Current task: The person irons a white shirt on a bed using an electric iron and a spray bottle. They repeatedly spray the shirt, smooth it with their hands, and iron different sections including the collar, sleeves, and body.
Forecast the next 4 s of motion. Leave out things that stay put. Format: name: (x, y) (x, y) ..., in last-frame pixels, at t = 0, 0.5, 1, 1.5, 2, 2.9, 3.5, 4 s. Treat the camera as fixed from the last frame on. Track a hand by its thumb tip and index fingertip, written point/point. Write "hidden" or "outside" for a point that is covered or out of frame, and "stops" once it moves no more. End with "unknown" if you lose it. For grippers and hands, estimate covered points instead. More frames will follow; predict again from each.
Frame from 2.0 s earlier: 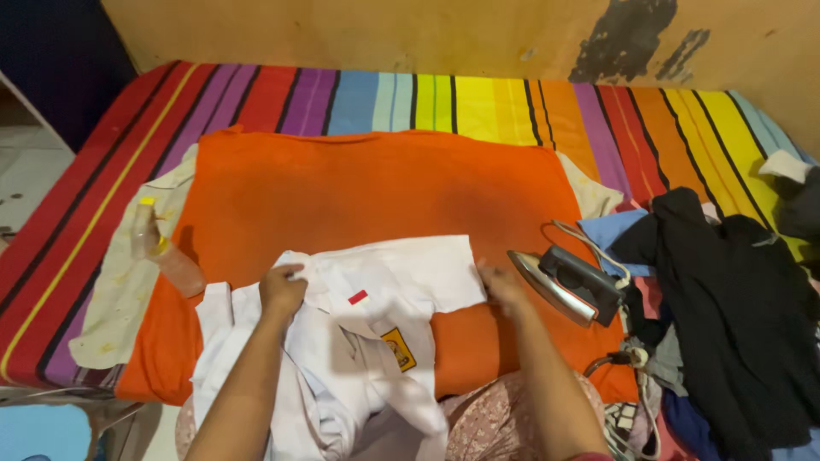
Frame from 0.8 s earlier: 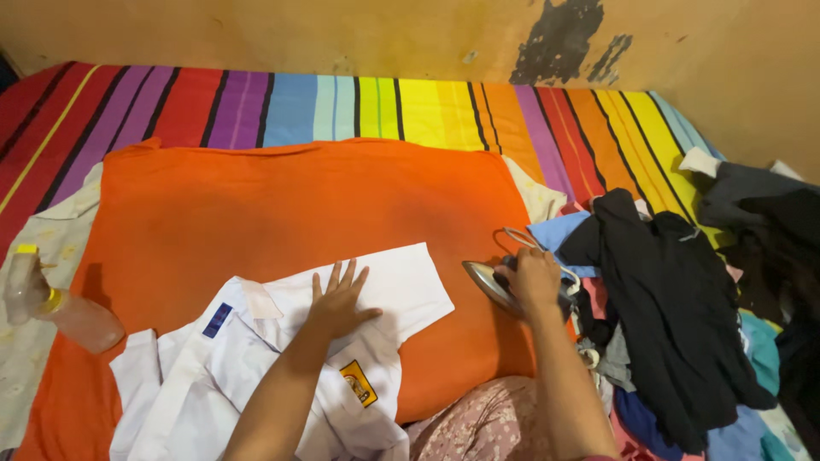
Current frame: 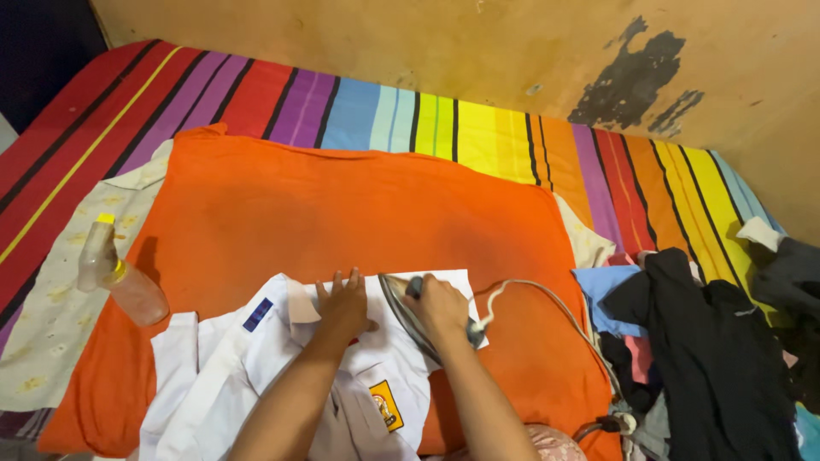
electric iron: (429, 316) (419, 313) (423, 315) (449, 314) (484, 315) (430, 314) (484, 318) (461, 326)
left hand: (374, 332)/(359, 273) (372, 334)/(358, 273) (372, 334)/(359, 272) (373, 334)/(359, 274) (372, 335)/(358, 275) (373, 331)/(363, 280) (385, 311)/(389, 306) (281, 247)/(288, 251)
right hand: (404, 300)/(426, 292) (393, 294)/(413, 286) (395, 295)/(420, 287) (422, 289)/(446, 285) (460, 289)/(486, 287) (403, 293)/(423, 285) (457, 298)/(483, 294) (437, 319)/(461, 303)

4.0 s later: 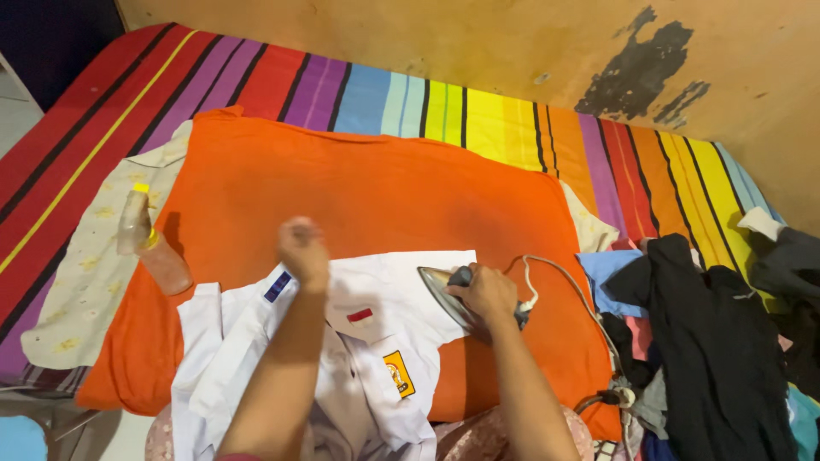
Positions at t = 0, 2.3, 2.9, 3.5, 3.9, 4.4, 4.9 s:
white uniform shirt: (331, 348) (350, 99) (335, 229) stops
electric iron: (468, 298) (568, 311) (568, 311) (556, 297) (471, 330) (461, 344) (487, 283)
left hand: (296, 220)/(303, 224) outside (342, 323)/(343, 319) (395, 317)/(401, 306) (380, 346)/(377, 269) stops
right hand: (445, 293)/(467, 279) (579, 138)/(579, 125) (473, 317)/(474, 305) (519, 260)/(542, 261) (424, 311)/(448, 293) (421, 332)/(445, 316) (442, 278)/(462, 267)

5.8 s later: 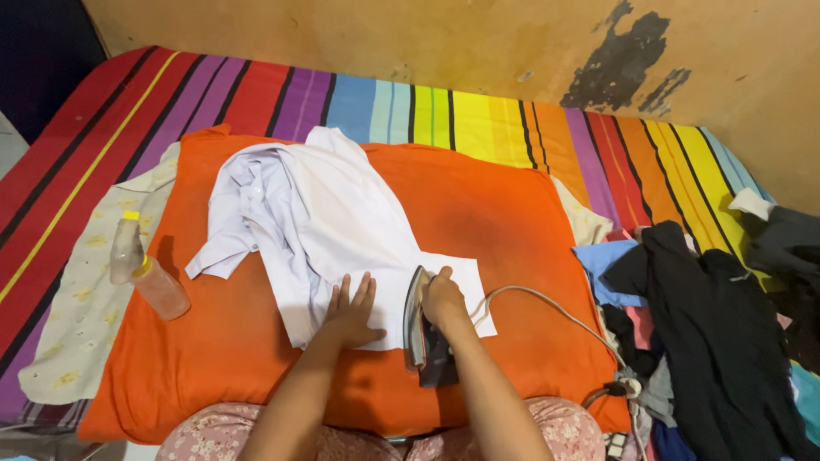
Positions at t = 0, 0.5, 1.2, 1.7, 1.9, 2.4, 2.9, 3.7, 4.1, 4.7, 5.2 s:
white uniform shirt: (327, 241) (327, 241) (327, 241) (327, 241) (327, 241) (327, 241) (327, 241) (358, 258) (396, 273) (385, 261) (398, 218)
electric iron: (429, 327) (429, 326) (467, 309) (493, 309) (496, 298) (430, 298) (442, 305) (550, 299) stops
left hand: (385, 339)/(372, 280) (384, 340)/(373, 280) (380, 333)/(399, 266) (378, 344)/(388, 269) (381, 342)/(386, 269) (381, 341)/(382, 270) (384, 327)/(380, 274) (420, 354)/(420, 338) (379, 391)/(378, 380) (270, 283)/(274, 251) (262, 58)/(243, 35)
right hand: (428, 279)/(445, 276) (427, 281)/(444, 279) (449, 281)/(470, 274) (474, 281)/(494, 275) (480, 270)/(497, 262) (428, 253)/(444, 257) (437, 271)/(455, 267) (402, 257)/(410, 238) (476, 241)/(480, 249) (492, 212)/(493, 209) (635, 188)/(629, 190)

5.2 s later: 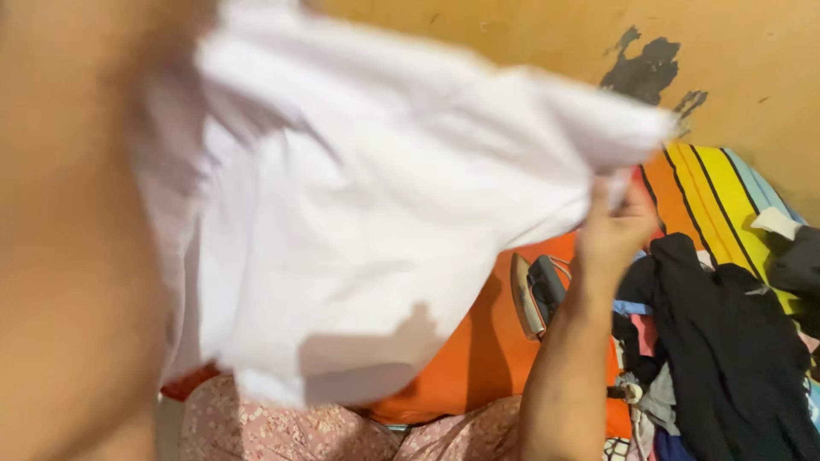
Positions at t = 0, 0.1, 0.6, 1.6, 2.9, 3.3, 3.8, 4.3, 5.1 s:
white uniform shirt: (372, 205) (348, 266) (287, 337) (321, 336) (313, 312) (288, 318) stops
electric iron: (538, 295) (538, 295) (538, 295) (538, 295) (538, 295) (538, 295) (500, 291) (443, 273) (424, 294)
left hand: (261, 72)/(247, 55) (291, 111)/(277, 99) (403, 324)/(391, 315) (337, 260)/(336, 251) (451, 264)/(452, 254) (405, 285)/(397, 244) (369, 250)/(361, 249) (367, 250)/(361, 248) (364, 255)/(358, 253)
right hand: (589, 183)/(586, 186) (540, 217)/(539, 226) (459, 299)/(466, 306) (460, 289)/(465, 295) (468, 313)/(471, 292) (435, 278)/(453, 254) (488, 275)/(505, 270) (428, 262)/(445, 258) (405, 287)/(425, 281)

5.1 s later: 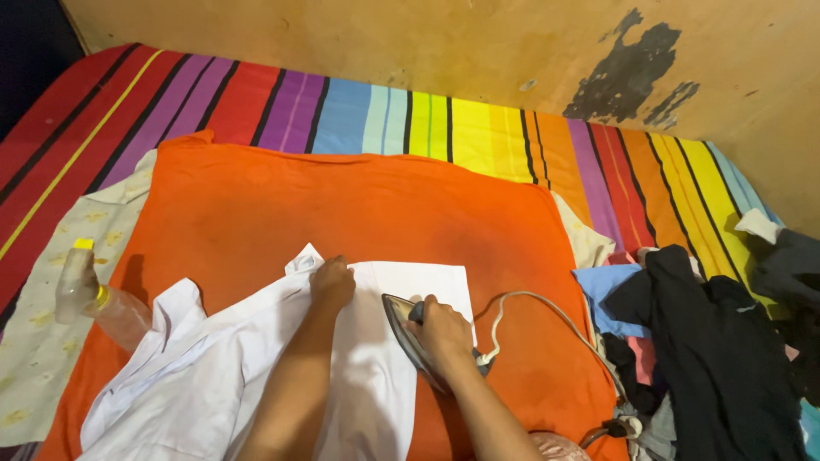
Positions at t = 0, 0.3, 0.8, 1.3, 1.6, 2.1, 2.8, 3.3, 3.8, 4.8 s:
white uniform shirt: (263, 365) (263, 365) (263, 365) (263, 365) (263, 365) (263, 365) (263, 365) (306, 216) (331, 252) (328, 271)
electric iron: (430, 342) (412, 307) (444, 324) (488, 314) (464, 332) (419, 309) (527, 323) (562, 341) (562, 341) (514, 348)
left hand: (351, 271)/(343, 268) (354, 273)/(346, 268) (353, 275)/(344, 269) (352, 275)/(345, 269) (354, 275)/(346, 270) (354, 276)/(345, 269) (355, 281)/(347, 268) (338, 80)/(338, 59) (350, 363)/(351, 359) (352, 347)/(369, 315)
right hand: (404, 322)/(426, 313) (387, 282)/(406, 270) (421, 296)/(447, 291) (467, 290)/(486, 286) (444, 310)/(460, 301) (395, 287)/(414, 274) (504, 298)/(524, 289) (498, 188)/(498, 183) (494, 336)/(479, 315) (493, 319)/(512, 311)

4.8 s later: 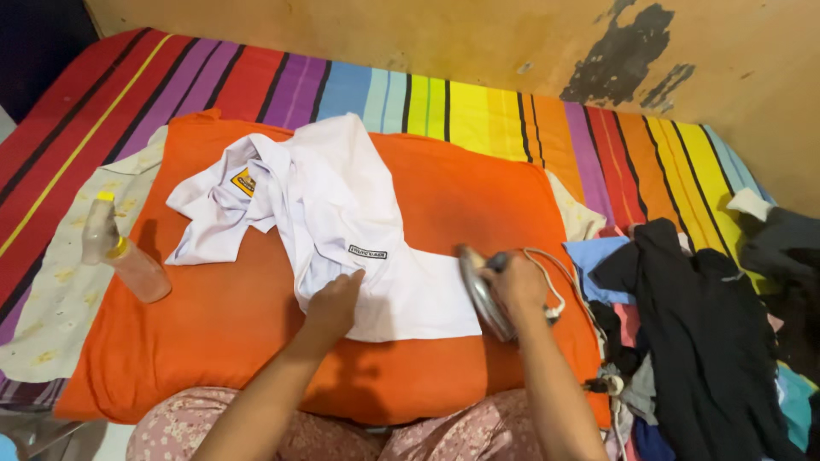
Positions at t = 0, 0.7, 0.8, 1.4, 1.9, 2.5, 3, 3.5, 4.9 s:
electric iron: (495, 293) (420, 320) (419, 303) (417, 300) (416, 302) (415, 293) (438, 300) (472, 291) (455, 302)
left hand: (349, 300)/(364, 271) (357, 322)/(365, 290) (357, 322)/(364, 287) (376, 279)/(371, 284) (309, 252)/(308, 252) (383, 291)/(392, 277) (377, 305)/(380, 279) (366, 303)/(378, 278) (363, 304)/(373, 283)
right hand: (479, 274)/(497, 268) (425, 276)/(443, 272) (426, 261)/(443, 259) (429, 257)/(441, 262) (424, 257)/(442, 256) (422, 249)/(438, 253) (433, 268)/(451, 261) (451, 265)/(477, 259) (425, 306)/(440, 289)

